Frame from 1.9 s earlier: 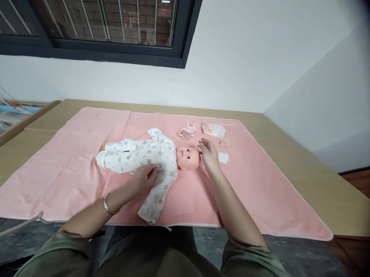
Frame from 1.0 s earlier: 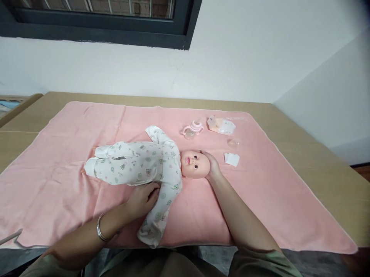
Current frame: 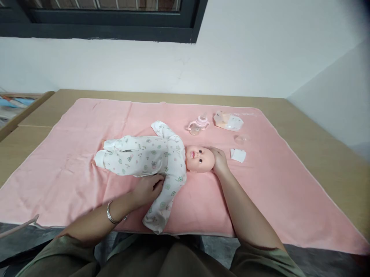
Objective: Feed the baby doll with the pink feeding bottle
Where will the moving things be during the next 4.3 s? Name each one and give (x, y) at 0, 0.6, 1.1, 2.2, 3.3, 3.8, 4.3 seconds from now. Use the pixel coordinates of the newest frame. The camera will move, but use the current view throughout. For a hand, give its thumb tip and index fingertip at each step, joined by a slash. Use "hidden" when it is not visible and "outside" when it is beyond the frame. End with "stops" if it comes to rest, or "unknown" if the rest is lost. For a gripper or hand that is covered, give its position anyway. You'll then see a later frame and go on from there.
left hand: (161, 182)/(165, 184) (161, 183)/(165, 185) (161, 183)/(165, 184) (161, 182)/(165, 185) (161, 182)/(165, 185) (163, 182)/(166, 185) (171, 198)/(166, 184)
right hand: (206, 150)/(202, 150) (206, 150)/(207, 153) (206, 150)/(212, 157) (206, 150)/(207, 153) (206, 150)/(207, 153) (207, 150)/(205, 151) (201, 150)/(192, 151)

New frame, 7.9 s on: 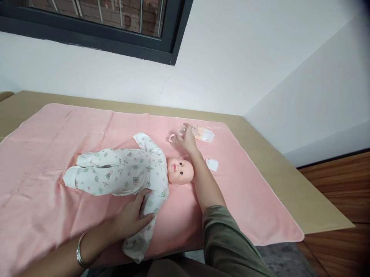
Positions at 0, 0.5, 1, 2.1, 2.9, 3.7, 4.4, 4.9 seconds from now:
pink feeding bottle with handles: (176, 138) (181, 137) (192, 137) stops
clear plastic bottle cap: (183, 130) (188, 128) (200, 129) (198, 132) stops
left hand: (151, 214)/(151, 193) (152, 215)/(151, 193) (145, 196)/(142, 203) (147, 197)/(143, 207) (147, 198)/(142, 207) (142, 193)/(143, 196) (142, 191)/(141, 197) (141, 191)/(139, 196)
right hand: (177, 135)/(183, 124) (181, 133)/(189, 122) (192, 133)/(204, 123) (238, 141)/(235, 134) (188, 152)/(190, 150) (183, 154)/(182, 152) stops

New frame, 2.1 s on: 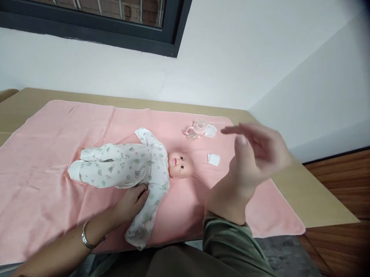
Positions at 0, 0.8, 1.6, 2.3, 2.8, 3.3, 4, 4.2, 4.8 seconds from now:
left hand: (149, 190)/(146, 199) (149, 191)/(144, 199) (144, 186)/(145, 189) stops
right hand: (239, 133)/(236, 126) (190, 147)/(192, 146) (185, 149)/(184, 147) stops

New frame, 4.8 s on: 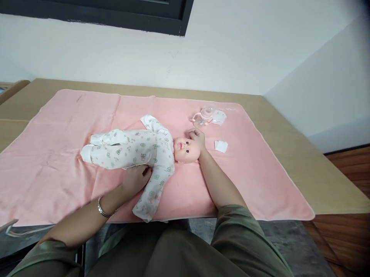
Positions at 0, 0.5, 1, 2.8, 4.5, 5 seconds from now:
right hand: (190, 134)/(188, 133) (190, 135)/(188, 133) (206, 127)/(207, 122) (201, 110)/(215, 106) (212, 129)/(221, 127) (199, 116)/(202, 119)

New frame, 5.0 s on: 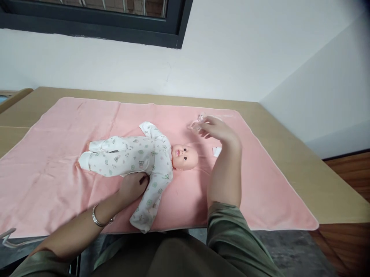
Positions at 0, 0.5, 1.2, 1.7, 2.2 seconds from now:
right hand: (197, 123)/(200, 126) (175, 139)/(179, 145) (187, 140)/(182, 143) (197, 149)/(186, 147) (193, 150)/(184, 146)

